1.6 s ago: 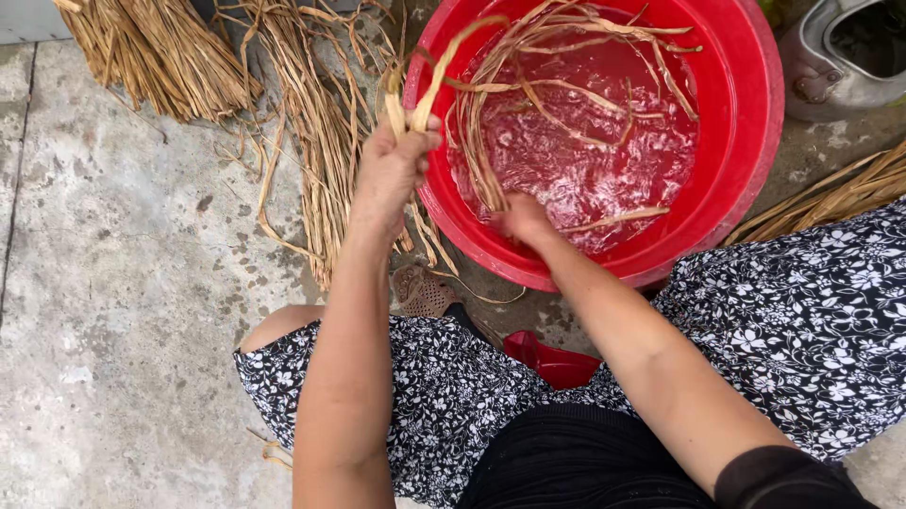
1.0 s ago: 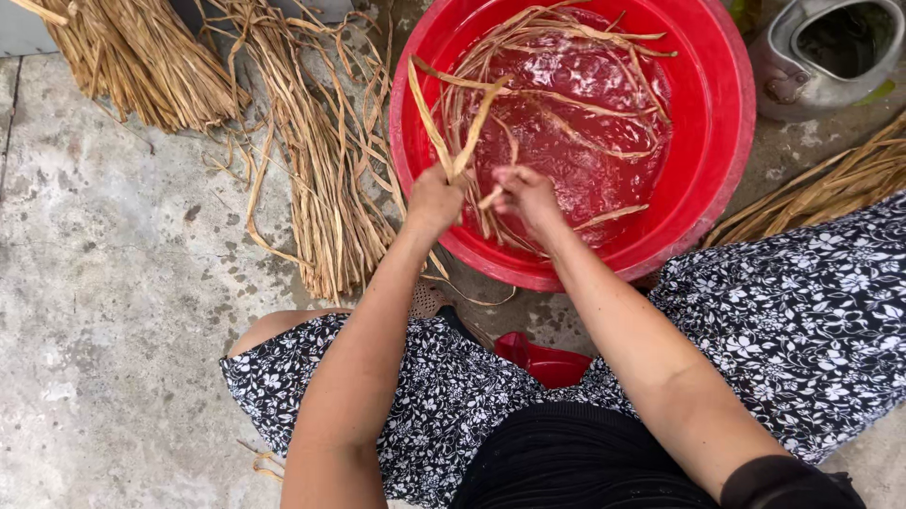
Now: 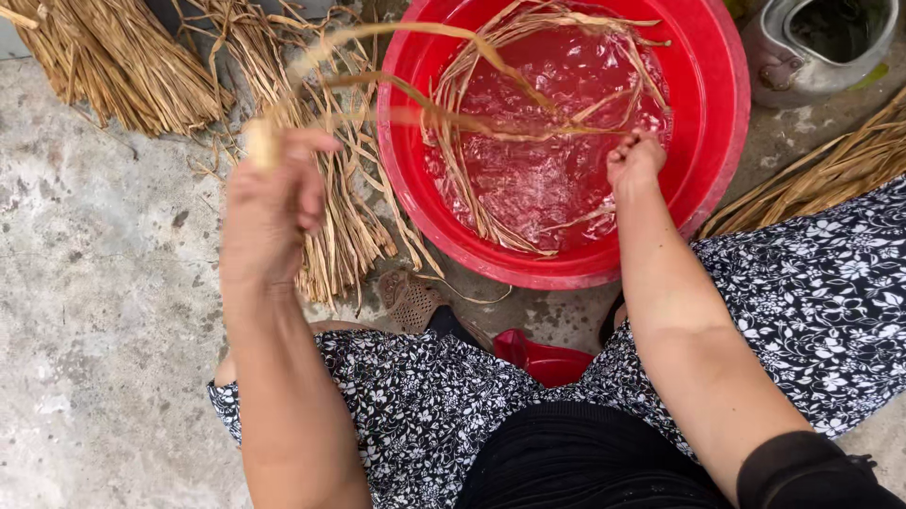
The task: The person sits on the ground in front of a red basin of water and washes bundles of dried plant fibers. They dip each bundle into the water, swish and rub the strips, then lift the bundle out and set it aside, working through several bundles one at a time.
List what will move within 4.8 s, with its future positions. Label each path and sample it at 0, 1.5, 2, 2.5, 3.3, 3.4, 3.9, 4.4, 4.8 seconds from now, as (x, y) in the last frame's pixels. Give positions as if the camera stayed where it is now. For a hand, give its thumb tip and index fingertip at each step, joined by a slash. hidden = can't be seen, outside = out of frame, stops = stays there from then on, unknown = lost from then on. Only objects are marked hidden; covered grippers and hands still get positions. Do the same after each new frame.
bundle of dried plant fiber strips: (425, 99) (448, 90) (474, 99) (461, 111) (418, 102) (418, 104) (388, 67) (456, 98) (465, 110)
left hand: (299, 149)/(322, 149) (448, 143)/(453, 148) (467, 174)/(464, 179) (464, 193)/(469, 204) (306, 163)/(333, 166) (281, 157)/(306, 157) (398, 142)/(398, 132) (468, 169)/(469, 164) (484, 195)/(490, 197)
right hand: (633, 120)/(630, 121) (499, 211)/(508, 212) (478, 171)/(470, 176) (464, 182)/(461, 194) (653, 125)/(646, 120) (660, 113)/(655, 115) (519, 200)/(511, 203) (494, 165)/(485, 168) (481, 156)/(470, 161)

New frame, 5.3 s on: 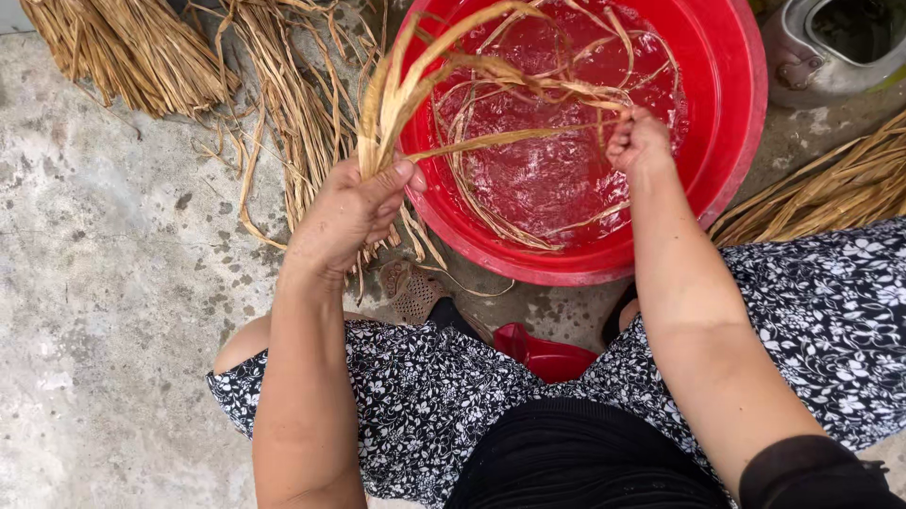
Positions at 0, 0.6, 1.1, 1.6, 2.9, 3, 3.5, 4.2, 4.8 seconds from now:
bundle of dried plant fiber strips: (432, 78) (355, 78) (355, 66) (371, 69) (470, 98) (462, 99) (494, 116) (333, 64) (429, 95)
left hand: (414, 163)/(418, 185) (368, 109)/(378, 103) (363, 93)/(377, 87) (386, 105)/(395, 99) (470, 156)/(472, 150) (466, 163)/(467, 165) (506, 193)/(502, 219) (347, 116)/(358, 95) (451, 149)/(455, 148)
right hand: (633, 108)/(620, 108) (496, 211)/(493, 211) (509, 219)/(510, 216) (537, 198)/(538, 200) (475, 167)/(468, 164) (457, 181)/(448, 179) (493, 155)/(480, 162) (520, 184)/(522, 182) (507, 179)/(502, 189)

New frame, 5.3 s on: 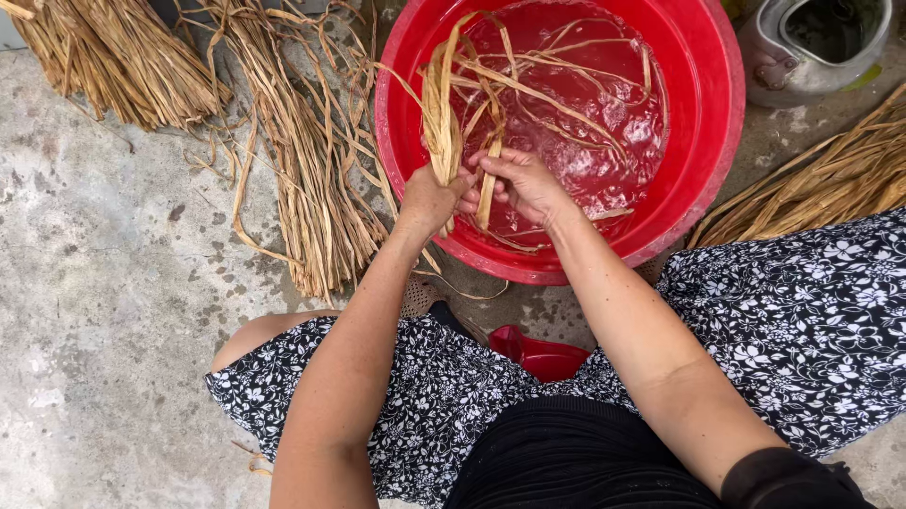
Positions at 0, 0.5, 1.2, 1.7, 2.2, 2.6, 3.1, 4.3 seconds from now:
bundle of dried plant fiber strips: (443, 113) (450, 111) (277, 26) (443, 100) (389, 84) (159, 43) (265, 67) (429, 104)
left hand: (472, 178)/(471, 179) (458, 185)/(459, 185) (191, 70)/(200, 40) (459, 180)/(444, 168) (388, 183)/(395, 172) (134, 125)/(135, 103) (317, 124)/(295, 71) (439, 192)/(452, 175)
right hand: (484, 162)/(475, 161) (499, 154)/(493, 155) (624, 144)/(618, 143) (466, 166)/(457, 177) (588, 127)/(580, 128) (687, 61)/(674, 66) (461, 214)/(468, 200) (584, 112)/(573, 112)

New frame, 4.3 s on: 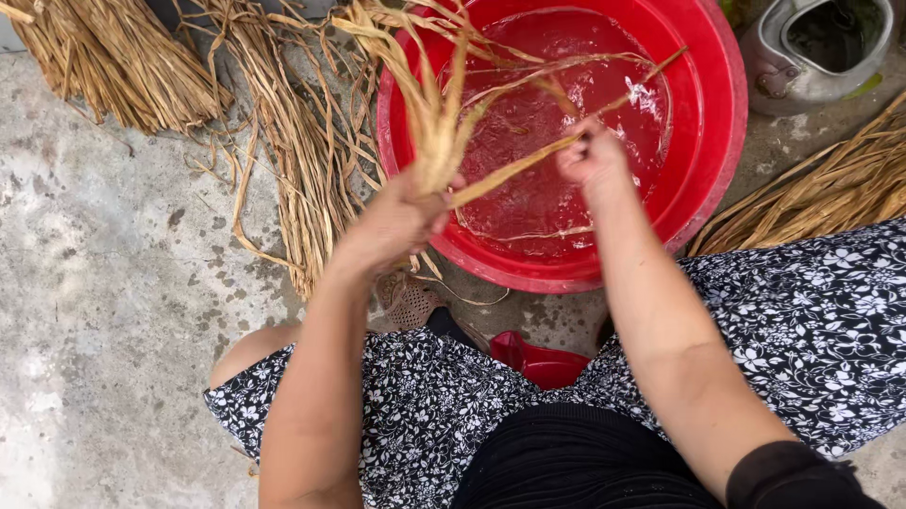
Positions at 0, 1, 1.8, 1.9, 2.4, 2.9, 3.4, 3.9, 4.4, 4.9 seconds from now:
bundle of dried plant fiber strips: (432, 113) (294, 96) (414, 105) (435, 116) (287, 89) (389, 98) (413, 114) (455, 135) (308, 77) (420, 99)
left hand: (441, 200)/(454, 184) (327, 104)/(334, 109) (463, 179)/(456, 176) (480, 195)/(477, 189) (343, 130)/(346, 111) (440, 155)/(432, 152) (463, 187)/(456, 178) (489, 223)/(483, 228) (348, 121)/(343, 119) (477, 168)/(473, 161)
right hand: (585, 118)/(575, 119) (551, 177)/(544, 178) (467, 167)/(455, 170) (486, 162)/(473, 169) (609, 62)/(588, 64) (508, 204)/(510, 206) (466, 181)/(457, 176) (567, 132)/(557, 134) (547, 243)/(541, 238) (547, 126)/(544, 128)

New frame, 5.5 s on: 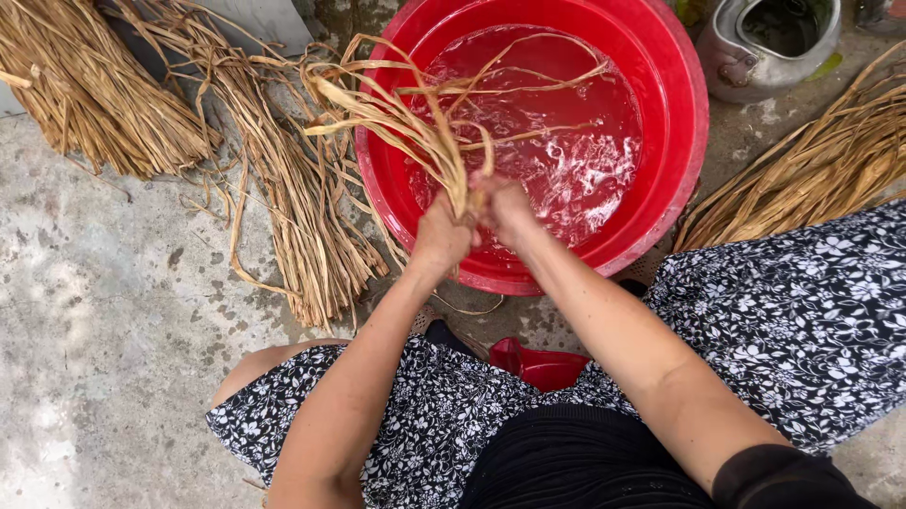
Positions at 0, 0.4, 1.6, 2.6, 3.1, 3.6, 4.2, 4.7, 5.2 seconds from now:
bundle of dried plant fiber strips: (418, 134) (391, 145) (430, 72) (418, 124) (443, 131) (498, 205) (465, 100) (465, 72) (459, 80)
left hand: (475, 215)/(471, 204) (422, 225)/(428, 212) (389, 228)/(385, 244) (349, 259)/(355, 266) (467, 274)/(460, 276) (411, 299)/(403, 302) (499, 180)/(498, 196) (497, 152)/(516, 170) (489, 151)/(516, 164)
right hand: (483, 173)/(473, 184) (640, 121)/(615, 124) (623, 83)/(599, 95) (636, 92)/(610, 104) (447, 183)/(437, 193) (603, 100)/(582, 106) (527, 165)/(530, 174) (513, 166)/(511, 169) (511, 157)/(518, 153)

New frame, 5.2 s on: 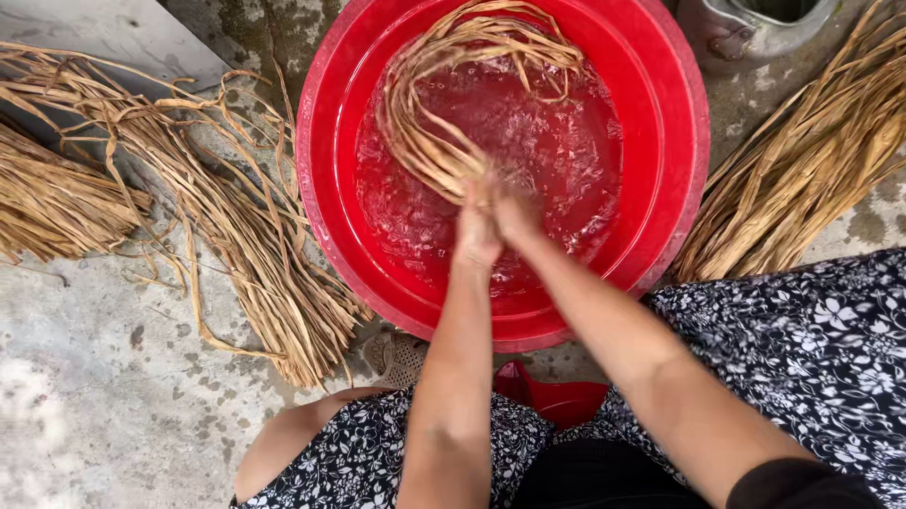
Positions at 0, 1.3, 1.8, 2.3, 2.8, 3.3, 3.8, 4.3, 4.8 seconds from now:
bundle of dried plant fiber strips: (411, 92) (427, 115) (415, 116) (422, 116) (479, 140) (447, 154) (475, 172) (555, 155) (447, 108)
left hand: (459, 172)/(491, 172) (459, 182)/(473, 171) (426, 185)/(445, 173) (457, 175)/(479, 171) (543, 248)/(536, 248) (448, 173)/(474, 165) (496, 193)/(510, 193) (583, 180)/(601, 188) (443, 145)/(401, 152)
right hand: (485, 173)/(492, 162) (443, 208)/(451, 164) (442, 198)/(446, 159) (461, 193)/(457, 166) (478, 183)/(486, 184) (442, 184)/(433, 151) (499, 182)/(493, 197) (522, 95)/(507, 94) (551, 98)/(553, 91)

